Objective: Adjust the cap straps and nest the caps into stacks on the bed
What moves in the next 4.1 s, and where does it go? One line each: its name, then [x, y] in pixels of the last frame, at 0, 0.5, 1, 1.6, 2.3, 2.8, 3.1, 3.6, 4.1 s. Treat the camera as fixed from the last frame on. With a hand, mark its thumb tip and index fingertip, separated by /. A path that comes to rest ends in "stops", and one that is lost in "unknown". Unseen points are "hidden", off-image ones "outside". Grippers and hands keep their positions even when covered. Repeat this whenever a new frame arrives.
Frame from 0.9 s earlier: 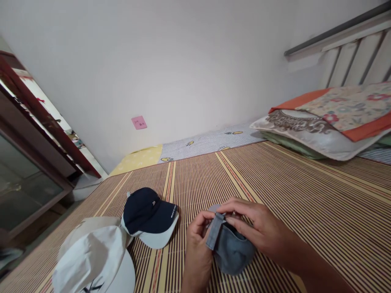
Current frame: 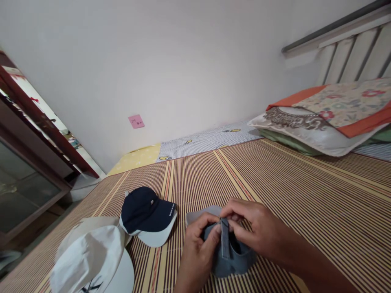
left hand: [222, 223]/[228, 227] [223, 223]/[230, 227] [219, 220]/[220, 229] [223, 226]/[221, 233] [222, 224]/[220, 230] [232, 232]/[224, 218] [226, 229]/[222, 220] [223, 227]/[225, 221] [224, 230]/[226, 225]
right hand: [229, 221]/[221, 226] [231, 221]/[223, 227] [228, 227]/[224, 229] [233, 238]/[235, 234] [233, 228]/[226, 230] [232, 227]/[230, 225] [228, 223]/[225, 223] [232, 222]/[227, 227] [232, 223]/[227, 230]

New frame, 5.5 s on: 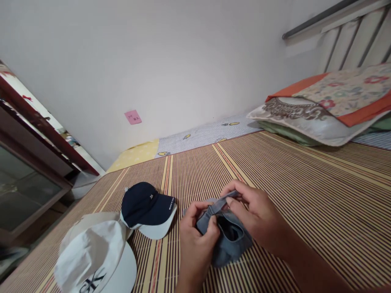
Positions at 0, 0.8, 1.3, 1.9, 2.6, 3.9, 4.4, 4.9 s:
gray baseball cap with white lettering: [225, 236] [222, 242] [218, 241] [222, 225] [165, 232] [133, 235] [137, 222] hidden
left hand: [215, 216]/[214, 208] [198, 217]/[195, 205] [185, 206]/[181, 196] [198, 210]/[203, 205] [140, 217]/[134, 207] unknown
right hand: [227, 199]/[222, 201] [227, 199]/[233, 208] [235, 190]/[241, 199] [241, 174]/[234, 167] [217, 206]/[211, 199] [178, 226]/[175, 224] [172, 218]/[173, 213] unknown

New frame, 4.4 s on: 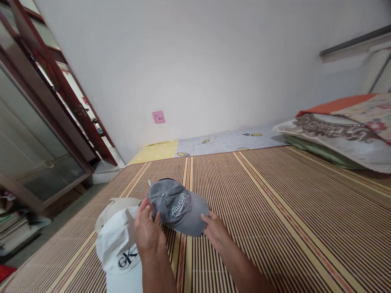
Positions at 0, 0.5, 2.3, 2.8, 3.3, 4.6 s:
gray baseball cap with white lettering: [178, 208] hidden [169, 198] stops
white CK baseball cap: [120, 248] [120, 248] hidden hidden [121, 220] [133, 236]

